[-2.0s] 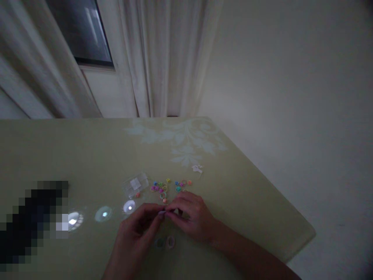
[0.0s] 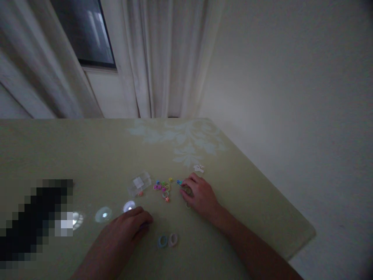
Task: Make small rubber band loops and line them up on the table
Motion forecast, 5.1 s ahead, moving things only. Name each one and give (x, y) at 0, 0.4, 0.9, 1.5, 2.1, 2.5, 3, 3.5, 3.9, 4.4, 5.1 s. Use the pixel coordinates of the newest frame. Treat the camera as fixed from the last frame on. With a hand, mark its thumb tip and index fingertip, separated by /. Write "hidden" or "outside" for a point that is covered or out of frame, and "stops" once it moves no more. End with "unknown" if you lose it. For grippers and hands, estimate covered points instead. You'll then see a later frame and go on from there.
blue rubber band: hidden hidden hidden (184, 192) (169, 210) (170, 212) (163, 240) stops
left hand: (145, 225)/(153, 227) (138, 257)/(153, 251) (138, 254)/(149, 252) (160, 219)/(163, 212) (171, 210)/(169, 215) (172, 212)/(169, 218) (149, 196)/(148, 204) (151, 195)/(150, 205) (151, 195)/(150, 206) (151, 195)/(150, 206) (158, 204)/(166, 197)
right hand: (182, 190)/(181, 187) (181, 189)/(182, 190) (182, 188)/(182, 189) (184, 196)/(188, 197) (174, 211)/(173, 207) (172, 213)/(171, 211) (163, 239)/(162, 238) (162, 240)/(161, 237) (164, 241)/(159, 238) (162, 244)/(159, 239) (168, 204)/(164, 202)

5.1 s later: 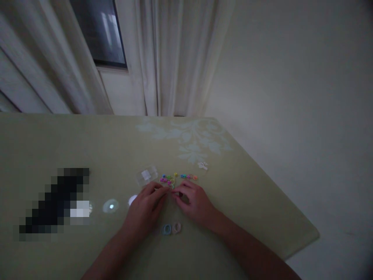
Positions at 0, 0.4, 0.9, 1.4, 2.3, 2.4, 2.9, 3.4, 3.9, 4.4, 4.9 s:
green rubber band bundle: (172, 187) (172, 188) (170, 188) (177, 201) (193, 230) stops
yellow rubber band bundle: (194, 201) (194, 201) (194, 201) (194, 201) (194, 201) (194, 201) (194, 201) (193, 201) (193, 202) (189, 200) (186, 199)
left hand: (164, 196)/(171, 191) (164, 196)/(168, 195) (161, 197)/(166, 196) (157, 195)/(158, 197) (155, 194)/(159, 189) (159, 192)/(167, 184) (159, 194)/(164, 192) (156, 189)/(158, 188) (157, 193)/(158, 195) (159, 193)/(162, 194) (154, 194)/(158, 195)
right hand: (173, 197)/(169, 194) (172, 192)/(173, 190) (171, 192)/(171, 190) (177, 194)/(178, 192) (193, 195)/(192, 195) (196, 187)/(196, 187) (197, 195)/(198, 194) (196, 202)/(194, 199) (196, 205)/(196, 202) (192, 203)/(192, 201) (188, 200)/(189, 198)

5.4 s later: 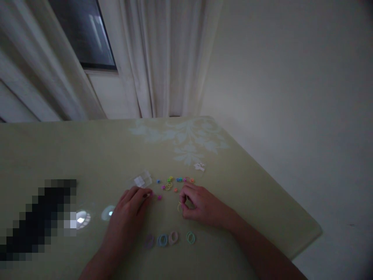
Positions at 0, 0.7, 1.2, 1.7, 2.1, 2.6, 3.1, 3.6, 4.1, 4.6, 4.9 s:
yellow rubber band bundle: (180, 207) (177, 205) (172, 210) (170, 207) (170, 209) (167, 212) (164, 206) (160, 202) stops
left hand: (149, 196)/(153, 195) (149, 200)/(154, 203) (168, 209)/(169, 205) (169, 210)/(170, 205) (167, 210)/(172, 208) (167, 210)/(170, 207) (163, 205)/(164, 205) (160, 203)/(161, 201) stops
right hand: (185, 208)/(185, 206) (181, 206)/(182, 204) (178, 207)/(179, 205) (176, 215)/(176, 212) (175, 217)/(176, 214) (170, 214)/(172, 212) (169, 192)/(169, 186) (170, 192)/(168, 187) (166, 188)/(169, 188) (169, 188)/(171, 188) (174, 192)/(173, 192)

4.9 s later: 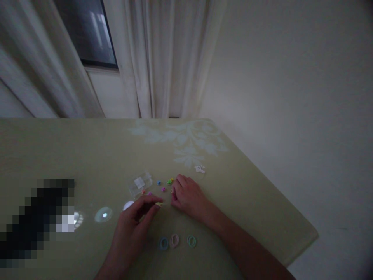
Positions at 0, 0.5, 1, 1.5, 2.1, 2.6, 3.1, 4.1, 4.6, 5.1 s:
yellow rubber band bundle: (159, 205) (164, 211) (160, 207) (160, 207) (163, 203) (164, 202) (162, 207) (161, 208) (166, 212) (160, 207)
left hand: (158, 204)/(161, 202) (163, 210)/(165, 205) (161, 208)/(161, 205) (160, 208)/(162, 203) (167, 208)/(164, 191) (163, 207)/(166, 194) (165, 210)/(164, 201) (164, 209)/(164, 201) (166, 211)/(168, 202) (160, 210)/(164, 200)
right hand: (174, 195)/(173, 194) (168, 216)/(171, 214) (159, 215)/(164, 207) (162, 211)/(161, 204) (166, 209)/(162, 206) (166, 206)/(163, 204) (165, 215)/(161, 212) (166, 219)/(160, 216) (165, 227)/(167, 229) (160, 216)/(163, 199)

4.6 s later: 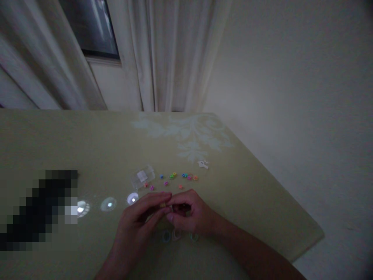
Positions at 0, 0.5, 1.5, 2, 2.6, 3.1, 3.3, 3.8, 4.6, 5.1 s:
yellow rubber band bundle: (169, 206) (163, 201) (194, 217) (206, 223) (203, 230) stops
yellow rubber band: hidden hidden hidden hidden hidden hidden hidden (196, 180) (198, 182) (206, 230)
left hand: (169, 205)/(171, 197) (163, 204)/(167, 194) (166, 213)/(175, 204) (164, 205)/(166, 189) (165, 207)/(172, 197) (163, 207)/(172, 198) (163, 207)/(172, 198) (158, 207)/(166, 197) (161, 202)/(167, 196) (163, 202)/(169, 197)
right hand: (168, 220)/(170, 223) (163, 210)/(166, 193) (168, 215)/(166, 206) (205, 228)/(200, 225) (204, 235)/(196, 232) (203, 233)/(195, 218) (199, 183)/(197, 177) (198, 177)/(197, 176) (198, 181)/(196, 182) (205, 230)/(207, 228)

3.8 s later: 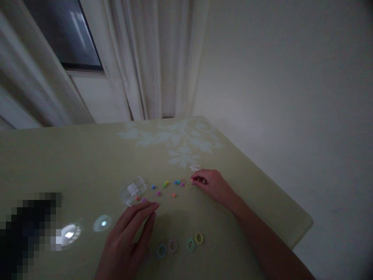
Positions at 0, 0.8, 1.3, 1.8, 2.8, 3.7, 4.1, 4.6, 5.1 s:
green rubber band bundle: (190, 245) (190, 245) (190, 245) (190, 245) (187, 242) (182, 245) stops
yellow rubber band: (189, 185) (191, 187) (202, 236) (199, 233) hidden hidden hidden hidden hidden
pink rubber band: (183, 182) (183, 182) (183, 182) (183, 182) (183, 182) (182, 179) (183, 178) (153, 214) (151, 211)
left hand: (151, 221)/(158, 208) (154, 214)/(159, 207) (155, 214)/(161, 208) (155, 213)/(162, 208) (152, 213)/(158, 208) (146, 205)/(150, 201) (149, 208)/(150, 203) (156, 211)/(157, 205) (153, 210)/(151, 213)
right hand: (191, 182)/(190, 181) (192, 186)/(190, 187) (201, 237)/(202, 234) (199, 232)/(200, 228) (189, 236)/(190, 235) (184, 184)/(184, 183) (183, 184)/(185, 181) (159, 219)/(158, 217) (153, 217)/(155, 213)

